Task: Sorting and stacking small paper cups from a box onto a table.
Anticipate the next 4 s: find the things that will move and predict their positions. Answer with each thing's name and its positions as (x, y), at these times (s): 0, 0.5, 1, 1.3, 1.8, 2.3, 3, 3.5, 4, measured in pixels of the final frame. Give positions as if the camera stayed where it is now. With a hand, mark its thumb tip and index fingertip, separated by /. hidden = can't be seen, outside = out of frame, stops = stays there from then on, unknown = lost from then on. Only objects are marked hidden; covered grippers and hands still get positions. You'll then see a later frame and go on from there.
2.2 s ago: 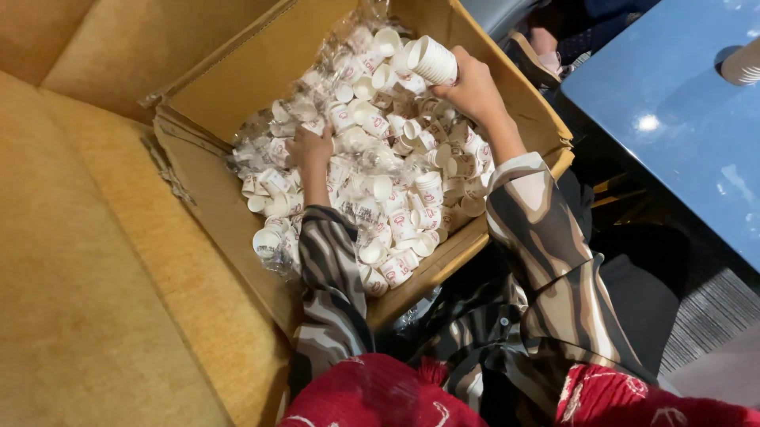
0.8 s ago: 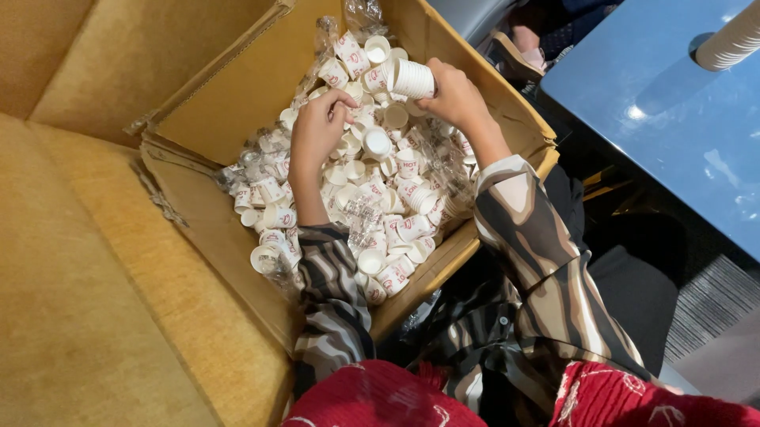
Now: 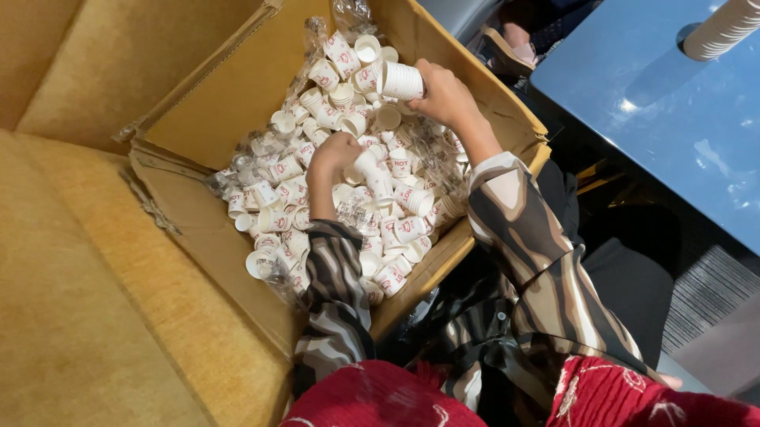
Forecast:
tall stack of white paper cups: (401, 82) (402, 81) (401, 76) (404, 64) (403, 71) (400, 72) (399, 89) (404, 80) (405, 87)
white paper cup with red print: hidden (337, 104) (375, 69) hidden hidden hidden hidden hidden hidden
white paper cup with red print: hidden hidden hidden hidden hidden (365, 112) (364, 78) hidden hidden
left hand: (363, 149)/(352, 157) (328, 108)/(324, 105) (360, 87)/(359, 66) (401, 138)/(398, 130) (374, 122)/(367, 125) (353, 111)/(354, 109) (376, 95)/(373, 89) (345, 89)/(352, 87) (387, 129)/(381, 129)
right hand: (409, 101)/(420, 77) (408, 103)/(417, 78) (404, 103)/(414, 75) (410, 86)/(423, 61) (411, 91)/(421, 66) (410, 96)/(421, 67) (405, 113)/(413, 86) (411, 105)/(416, 76) (419, 103)/(423, 78)

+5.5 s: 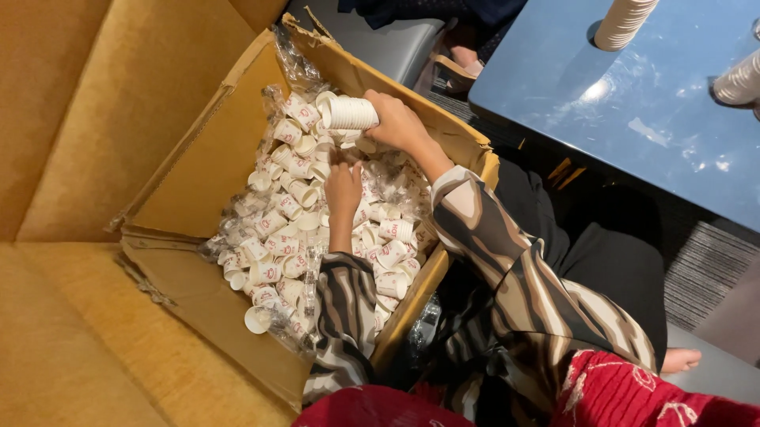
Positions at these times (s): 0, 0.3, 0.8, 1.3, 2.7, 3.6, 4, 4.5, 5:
white paper cup with red print: hidden hidden hidden hidden hidden hidden (359, 181) (305, 145) (301, 113)
left hand: (358, 163)/(349, 171) (303, 141)/(306, 131) (321, 142)/(307, 134) (308, 144)/(307, 134) (289, 138)/(270, 125) (374, 180)/(365, 171) (348, 175)/(344, 175) (286, 144)/(282, 145) (308, 146)/(309, 137)

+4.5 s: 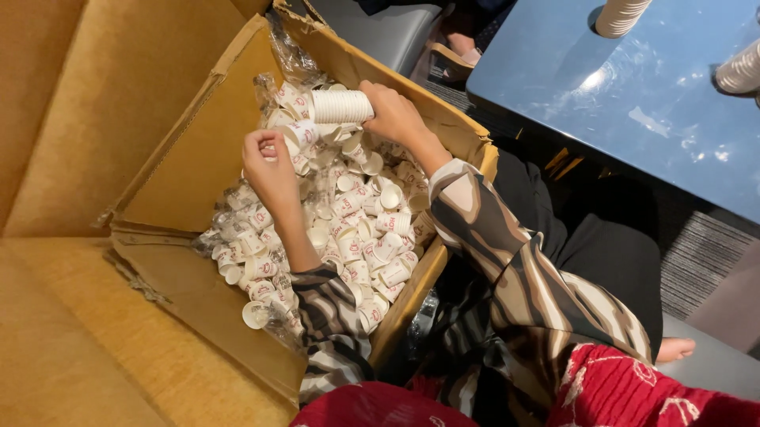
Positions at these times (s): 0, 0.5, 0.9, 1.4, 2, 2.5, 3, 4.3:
tall stack of white paper cups: (344, 107) (342, 103) (342, 104) (342, 106) (340, 111) (343, 60) (333, 75) (493, 100)
white paper cup with red print: (299, 135) (295, 102) hidden hidden hidden hidden hidden hidden
left hand: (280, 134)/(276, 135) (303, 136)/(304, 127) (366, 176)/(365, 164) (267, 136)/(267, 132) (340, 136)/(307, 127) (417, 226)/(413, 202) (296, 143)/(285, 114) (461, 143)/(433, 97)
right hand: (364, 119)/(365, 98) (363, 118)/(359, 95) (364, 116)/(362, 97) (365, 119)/(362, 95) (367, 117)/(366, 95) (339, 105)/(351, 81) (337, 111)/(347, 88) (481, 104)/(528, 70)

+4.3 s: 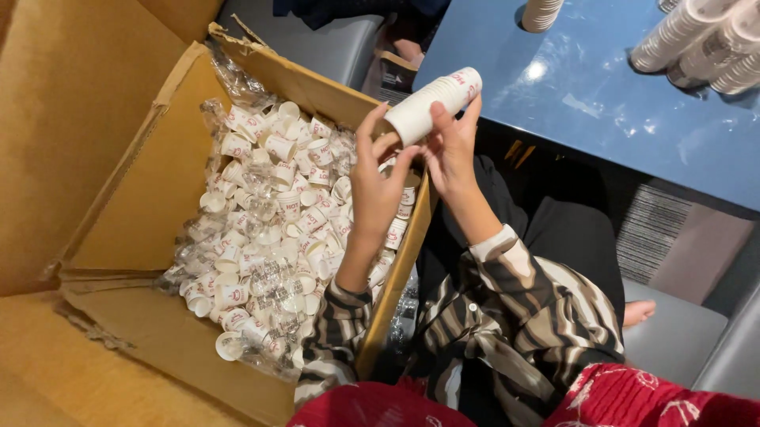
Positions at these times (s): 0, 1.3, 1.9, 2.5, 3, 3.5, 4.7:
tall stack of white paper cups: (433, 106) (563, 48) (543, 73) (543, 73) (543, 73) hidden (570, 45)
clear plastic sleeve: hidden hidden hidden hidden hidden (264, 226) (474, 117)
white paper cup with red print: hidden hidden (343, 172) (319, 167) hidden hidden hidden
left hand: (410, 148)/(380, 109) (348, 178)/(346, 168) (342, 165)/(334, 163) (306, 165)/(309, 150) (360, 169)/(325, 119) (276, 198)/(255, 172) (400, 118)/(405, 103)
right hand: (425, 110)/(466, 76) (538, 71)/(566, 45) (444, 144)/(444, 129) (373, 192)/(370, 174) (490, 50)/(491, 40) unknown

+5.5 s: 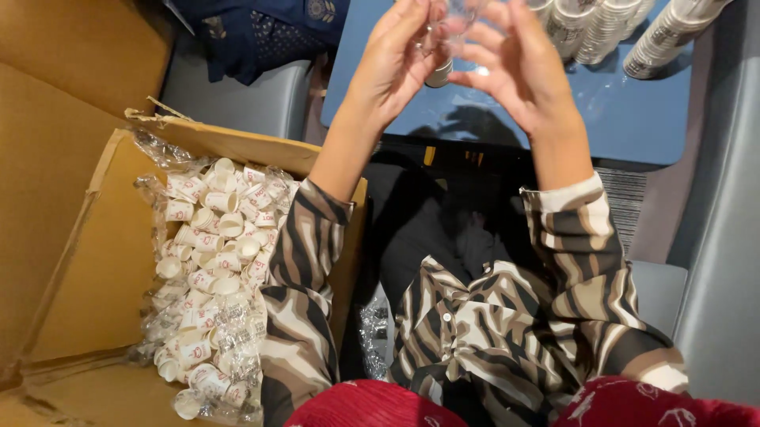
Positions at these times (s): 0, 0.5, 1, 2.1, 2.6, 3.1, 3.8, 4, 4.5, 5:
tall stack of white paper cups: (439, 62) (439, 62) (439, 62) (445, 52) (442, 105) (471, 77) (461, 79) (466, 68) (483, 86) (629, 59)
clear plastic sleeve: (451, 21) (442, 14) (435, 38) (445, 46) (441, 91) (472, 77) (462, 79) (467, 68) (483, 86) (629, 59)
left hand: outside/(430, 3) outside/(420, 7) (417, 59)/(411, 58) outside (435, 77)/(440, 51) (462, 33)/(455, 22) (468, 64)/(464, 48) (477, 74)/(468, 43) (433, 64)/(437, 68) (470, 105)/(472, 94)
right hand: outside outside (458, 39)/(461, 45) (466, 18)/(477, 1) (455, 32)/(465, 17) unknown

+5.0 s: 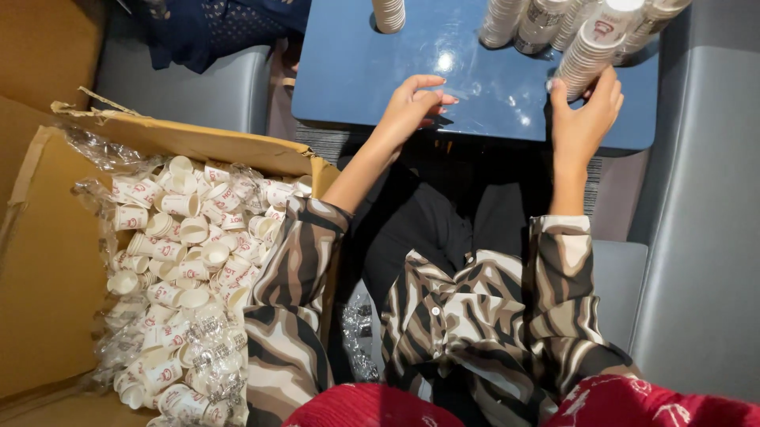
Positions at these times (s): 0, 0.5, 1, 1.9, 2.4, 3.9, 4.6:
tall stack of white paper cups: (590, 53) (562, 53) hidden hidden hidden hidden hidden
clear plastic sleeve: (590, 53) (562, 53) hidden hidden hidden hidden hidden
short stack of white paper cups: hidden hidden hidden (161, 169) (166, 171) (159, 168) (137, 179)
left hand: (441, 95)/(443, 83) (406, 154)/(422, 153) (191, 206)/(161, 195) (185, 175)/(179, 168) (146, 179)/(153, 178) outside/(2, 234) (128, 190)/(126, 187)
right hand: (553, 87)/(598, 69) (545, 95)/(556, 71) (116, 191)/(101, 185) (170, 184)/(153, 155) (190, 189)/(171, 161) (170, 184)/(158, 154) (162, 197)/(135, 170)

